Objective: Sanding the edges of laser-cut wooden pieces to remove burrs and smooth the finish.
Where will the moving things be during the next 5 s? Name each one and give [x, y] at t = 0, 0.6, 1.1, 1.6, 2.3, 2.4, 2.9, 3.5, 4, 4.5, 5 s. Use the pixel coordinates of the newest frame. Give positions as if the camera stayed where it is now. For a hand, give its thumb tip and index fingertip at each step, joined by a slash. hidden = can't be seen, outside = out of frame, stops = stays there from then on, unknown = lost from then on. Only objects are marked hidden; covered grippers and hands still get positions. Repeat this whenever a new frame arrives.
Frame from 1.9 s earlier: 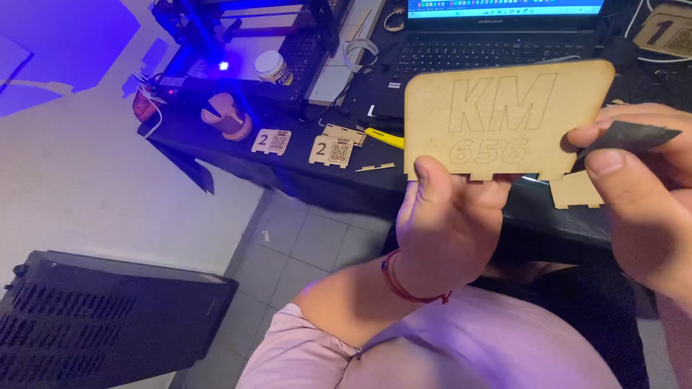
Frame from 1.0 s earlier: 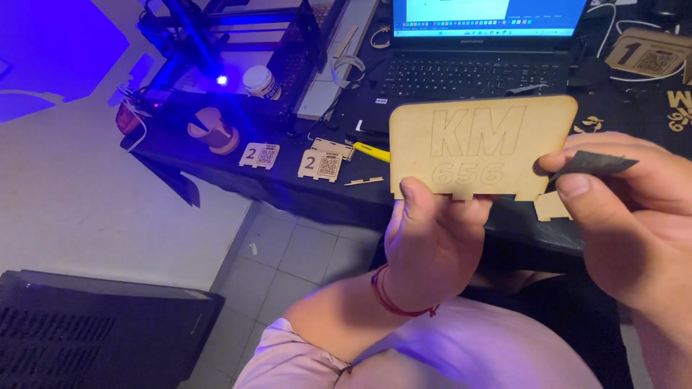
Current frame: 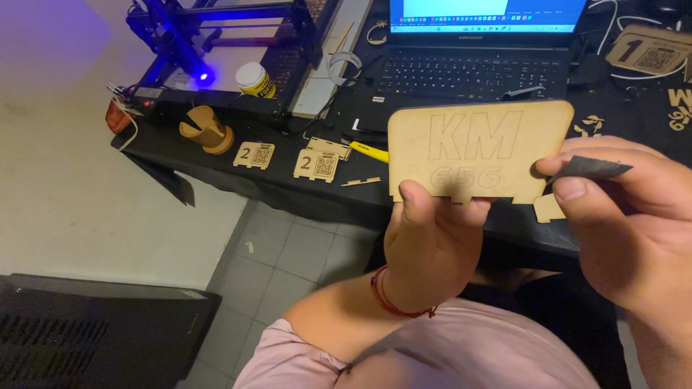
dark sandpaper strip: [590, 169] [581, 169] [587, 164] [588, 162] [587, 163] [585, 162] [585, 162] [584, 163] [584, 162] [574, 168] [567, 172]
left hand: [403, 184]/[447, 118] [400, 181]/[441, 123] [408, 175]/[460, 136] [412, 173]/[448, 129] [423, 174]/[439, 124] [428, 175]/[443, 121] [409, 173]/[463, 145] [416, 173]/[444, 124] [409, 176]/[447, 128] [415, 172]/[457, 141] [423, 171]/[456, 157]
right hand: [565, 177]/[549, 165] [559, 175]/[545, 164] [561, 171]/[546, 160] [561, 173]/[545, 161] [558, 174]/[546, 160] [557, 174]/[544, 159] [556, 174]/[547, 161] [557, 171]/[545, 160] [557, 173]/[545, 162] [554, 176]/[541, 166] [543, 184]/[551, 161]

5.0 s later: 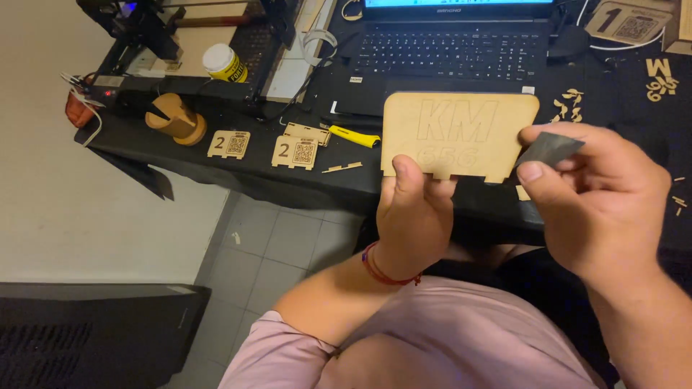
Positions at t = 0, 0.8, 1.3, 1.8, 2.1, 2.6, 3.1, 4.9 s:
wooden panel engraved KM 656: [456, 135] [455, 140] [471, 153] [497, 186] [500, 190] [514, 195] [513, 206] [419, 168]
dark sandpaper strip: [550, 149] [519, 166] [519, 180] [588, 151] [600, 171] [592, 160] [607, 174] hidden
left hand: [404, 154]/[437, 138] [447, 152]/[457, 124] [460, 165]/[464, 144] [498, 196]/[501, 179] [499, 199]/[501, 185] [508, 202]/[506, 194] [514, 204]/[497, 216] [429, 173]/[432, 159]
right hand: [527, 163]/[535, 138] [520, 167]/[498, 155] [520, 183]/[509, 212] [551, 174]/[521, 155] [552, 185]/[526, 166] [559, 194]/[531, 171] [545, 199]/[524, 184] [519, 170]/[503, 183]

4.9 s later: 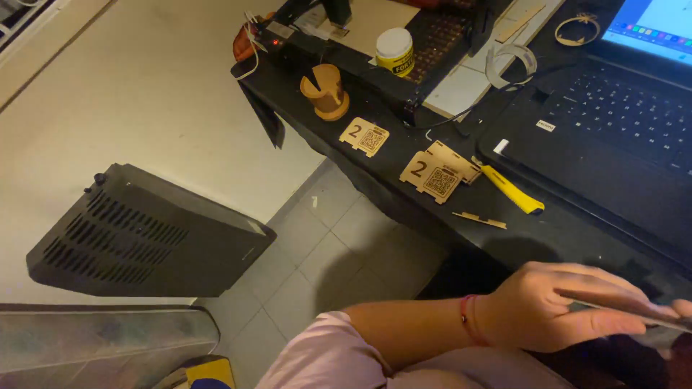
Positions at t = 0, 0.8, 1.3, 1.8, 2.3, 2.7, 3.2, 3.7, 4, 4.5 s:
wooden panel engraved KM 656: [616, 306] [670, 316] outside outside outside outside outside outside outside outside
left hand: [632, 323]/[645, 306] [676, 331]/[676, 310] outside outside outside outside outside outside outside outside/[650, 342]
right hand: outside/[663, 313] outside outside outside outside outside outside outside outside outside

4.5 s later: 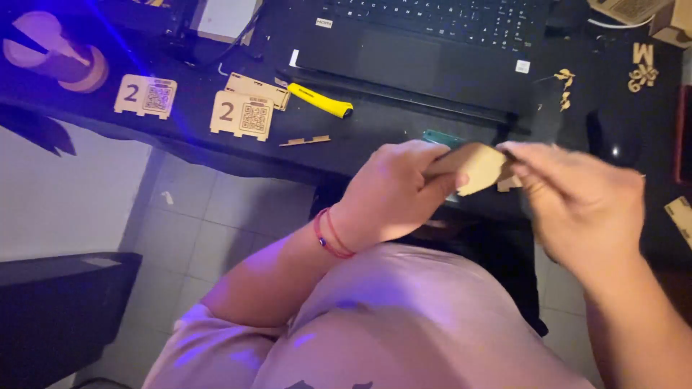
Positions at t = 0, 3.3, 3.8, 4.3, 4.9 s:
wooden panel engraved KM 656: [472, 168] [249, 87] [259, 86] [377, 160] [396, 145]
dark sandpaper strip: [506, 152] hidden hidden [555, 205] outside
left hand: [464, 175]/[435, 181] [275, 101]/[217, 48] [283, 103]/[229, 48] [396, 186]/[374, 116] [519, 196]/[531, 164]

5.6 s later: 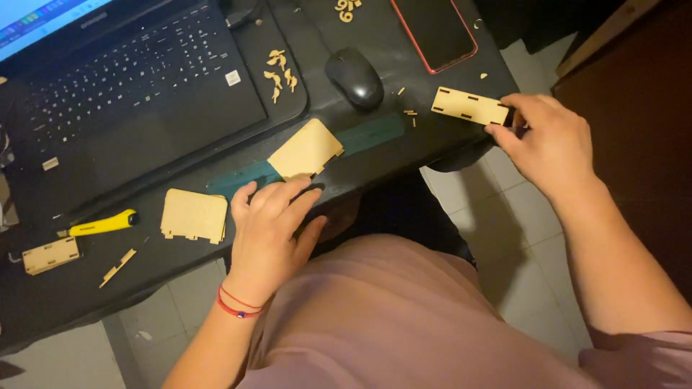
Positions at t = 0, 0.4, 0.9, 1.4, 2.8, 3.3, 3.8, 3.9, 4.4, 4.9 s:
dark sandpaper strip: [511, 117] [446, 153] [345, 199] [315, 172] hidden hidden hidden hidden hidden hidden
slotted wooden base strip: [470, 107] [368, 130] [312, 155] [292, 219] [20, 273] [57, 260] [41, 271] [39, 270] [54, 270] [53, 256]
slotted wooden base strip: [51, 255] [51, 255] [51, 255] [51, 255] hidden hidden [56, 271] [57, 270] hidden hidden
left hand: [319, 218]/[320, 197] [303, 169]/[318, 145] [210, 228]/[210, 229] [193, 323]/[173, 200] [22, 283]/outside [44, 278]/[44, 258] [50, 288]/[18, 276] [53, 281]/[20, 274] [69, 261]/[54, 273] [64, 258]/[37, 248]
right hand: [495, 129]/[502, 104] [406, 153]/[420, 111] [342, 165]/[362, 148] [355, 222]/[341, 214] unknown

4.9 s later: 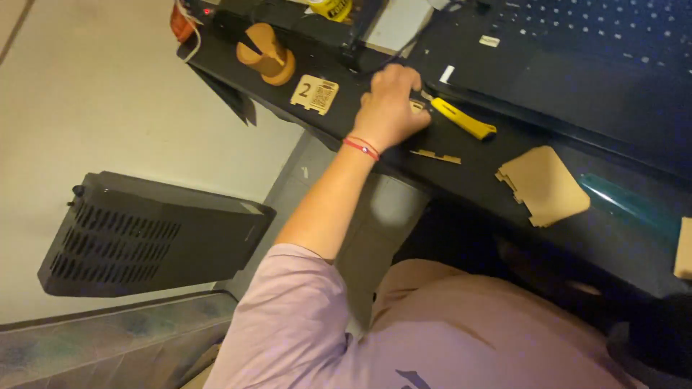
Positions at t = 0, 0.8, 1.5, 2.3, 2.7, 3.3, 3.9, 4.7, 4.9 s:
plain wooden panel with tabs: [684, 249] outside [691, 266] outside [663, 262] [670, 282] [680, 291] outside outside
left hand: [422, 114]/[417, 92] outside outside outside outside outside outside outside outside
right hand: [530, 215]/[512, 185] outside outside outside outside outside outside outside outside

